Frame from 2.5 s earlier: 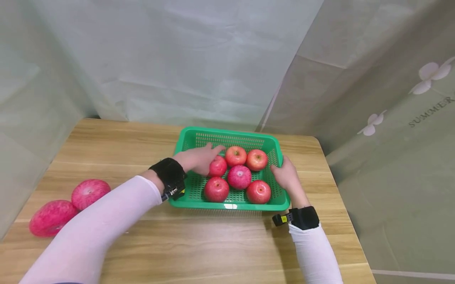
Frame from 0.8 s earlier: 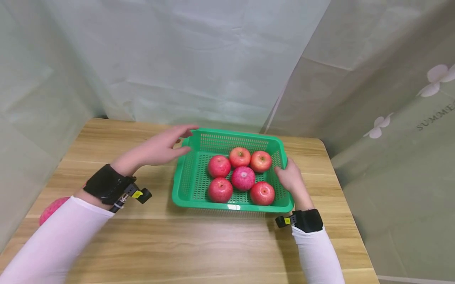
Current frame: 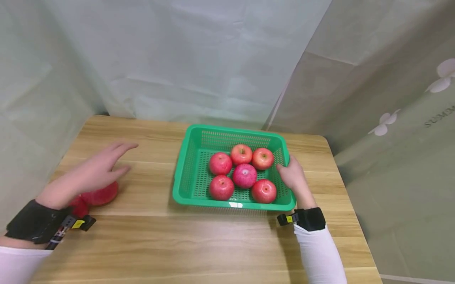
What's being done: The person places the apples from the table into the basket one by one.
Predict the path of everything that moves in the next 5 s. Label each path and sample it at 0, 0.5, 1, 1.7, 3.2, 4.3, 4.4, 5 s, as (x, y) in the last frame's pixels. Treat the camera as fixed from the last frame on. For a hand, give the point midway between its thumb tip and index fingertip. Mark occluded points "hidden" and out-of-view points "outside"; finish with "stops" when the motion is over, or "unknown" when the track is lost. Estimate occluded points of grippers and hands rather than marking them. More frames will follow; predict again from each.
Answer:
pinkish-red speckled apple: (100, 192) (100, 192) (104, 188) (103, 187) (109, 177) (154, 153) (159, 153) (184, 149)
left hand: (127, 157) (108, 177) (108, 188) (106, 188) (109, 177) (147, 154) (152, 154) (179, 149)

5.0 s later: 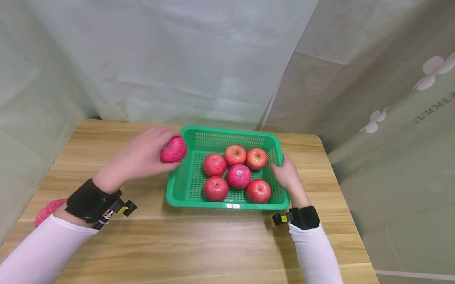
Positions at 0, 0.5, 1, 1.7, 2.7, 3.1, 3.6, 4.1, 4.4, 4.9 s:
pinkish-red speckled apple: (173, 151) (195, 149) (199, 149) stops
left hand: (172, 151) (193, 151) (197, 151) (196, 151) (196, 153) (196, 154) (196, 155) (196, 154) (195, 151) (166, 145)

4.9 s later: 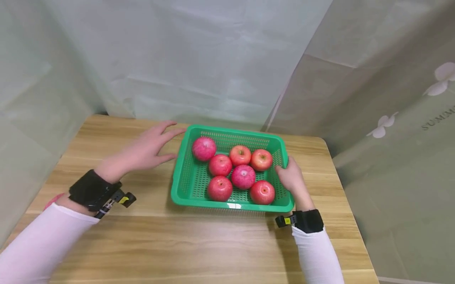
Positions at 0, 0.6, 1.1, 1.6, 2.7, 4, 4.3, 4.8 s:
large pinkish-red apple: (55, 201) (55, 201) (55, 201) (55, 201) (64, 211) stops
left hand: (172, 143) (115, 154) (92, 168) (78, 206) (68, 210) (65, 206) (59, 205) (61, 209)

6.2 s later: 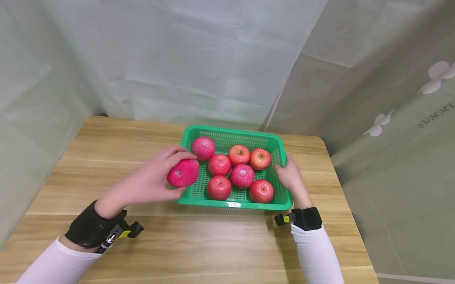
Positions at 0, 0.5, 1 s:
large pinkish-red apple: (183, 173) (199, 179) (199, 183)
left hand: (181, 176) (195, 181) (196, 184)

